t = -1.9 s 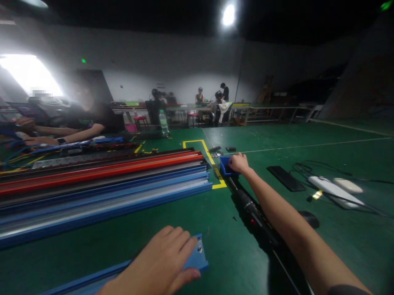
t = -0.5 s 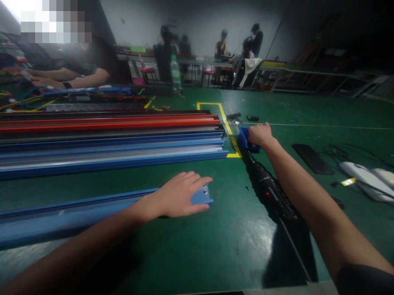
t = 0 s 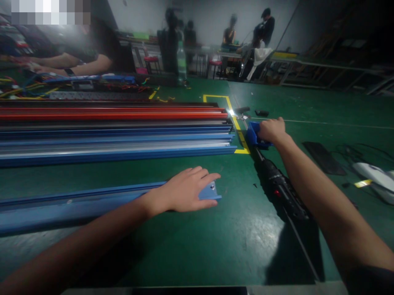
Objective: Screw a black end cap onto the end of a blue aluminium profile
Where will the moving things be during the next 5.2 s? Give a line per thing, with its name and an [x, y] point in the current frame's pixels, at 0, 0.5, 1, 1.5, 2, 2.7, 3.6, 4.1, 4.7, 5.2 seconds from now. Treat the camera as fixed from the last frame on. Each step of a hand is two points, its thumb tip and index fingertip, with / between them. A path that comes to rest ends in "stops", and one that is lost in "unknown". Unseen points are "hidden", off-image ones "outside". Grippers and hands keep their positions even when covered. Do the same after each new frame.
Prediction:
blue aluminium profile: [108, 204] [113, 203] [115, 204] [113, 203] [112, 203] [116, 203] [117, 205] [126, 208] [130, 206] [116, 210]
small black screw: hidden hidden hidden hidden hidden [245, 146] [233, 167] [241, 180] stops
left hand: [217, 204]/[219, 176] [217, 204]/[219, 176] [217, 203]/[220, 177] [217, 204]/[219, 176] [217, 204]/[219, 176] [217, 204]/[220, 177] [216, 204]/[216, 176] [209, 211]/[211, 184] stops
right hand: [260, 131]/[262, 131] [259, 131]/[262, 132] [257, 132]/[261, 133] [262, 133]/[262, 134] [261, 132]/[265, 132] [242, 150]/[246, 154] [236, 168]/[236, 169] [292, 175]/[288, 179] [269, 140]/[261, 137] [276, 129]/[272, 131]

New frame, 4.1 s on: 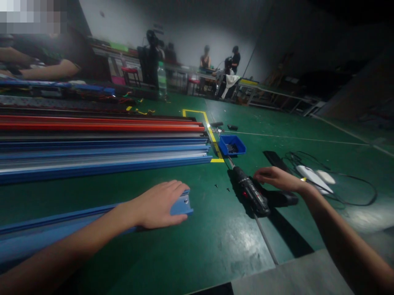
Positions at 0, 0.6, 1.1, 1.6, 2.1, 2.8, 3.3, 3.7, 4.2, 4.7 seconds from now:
blue aluminium profile: [95, 226] [100, 224] [82, 230] [74, 232] [75, 231] [77, 231] [99, 219] [81, 222] [71, 227] [66, 229]
black end cap: hidden hidden [242, 141] [193, 197] [188, 200] [186, 203] [182, 205] stops
left hand: [186, 217]/[189, 192] [188, 216]/[189, 190] [186, 218]/[189, 191] [181, 221]/[185, 198] [180, 224]/[185, 195] [182, 223]/[190, 190] [177, 217]/[187, 198] stops
right hand: [253, 178]/[252, 182] [237, 150]/[231, 148] [241, 141]/[239, 143] [205, 203]/[203, 204] [200, 206]/[193, 207] [185, 221]/[189, 212] [181, 218]/[185, 211] [205, 190]/[199, 190] [227, 183]/[207, 181] [220, 188]/[216, 189]

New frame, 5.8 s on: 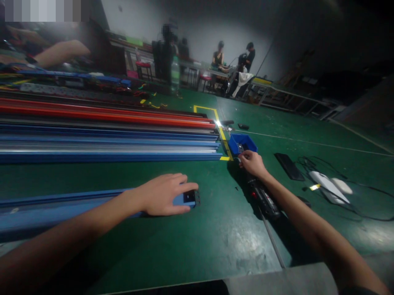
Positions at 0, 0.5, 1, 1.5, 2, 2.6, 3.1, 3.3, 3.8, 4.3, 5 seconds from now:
blue aluminium profile: [97, 206] [93, 206] [98, 205] [107, 202] [108, 203] [110, 202] [110, 202] stops
black cordless drill: [262, 196] [265, 205] stops
small black screw: [240, 156] [230, 162] [225, 156] [221, 159] hidden hidden hidden hidden hidden hidden hidden
right hand: [241, 156]/[238, 158] [229, 163]/[229, 165] [226, 160]/[223, 159] [223, 162]/[221, 162] stops

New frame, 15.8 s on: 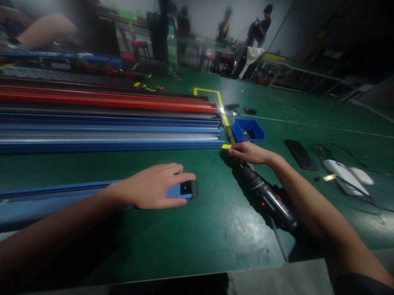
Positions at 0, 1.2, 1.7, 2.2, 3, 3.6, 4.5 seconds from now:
blue aluminium profile: [96, 195] [96, 195] [94, 196] [92, 196] [97, 195] [91, 197] [69, 208]
black end cap: [189, 188] [189, 188] [189, 188] [189, 188] [189, 188] [189, 188] [181, 190]
left hand: [185, 201]/[195, 181] [185, 202]/[194, 181] [185, 202]/[195, 181] [185, 202]/[195, 181] [185, 201]/[195, 182] [184, 202]/[195, 181] [172, 201]/[185, 183]
right hand: [227, 153]/[231, 159] [227, 154]/[231, 158] [227, 155]/[232, 157] [228, 156]/[231, 156] [245, 129]/[240, 149] [285, 184]/[266, 173] [281, 194]/[271, 187]

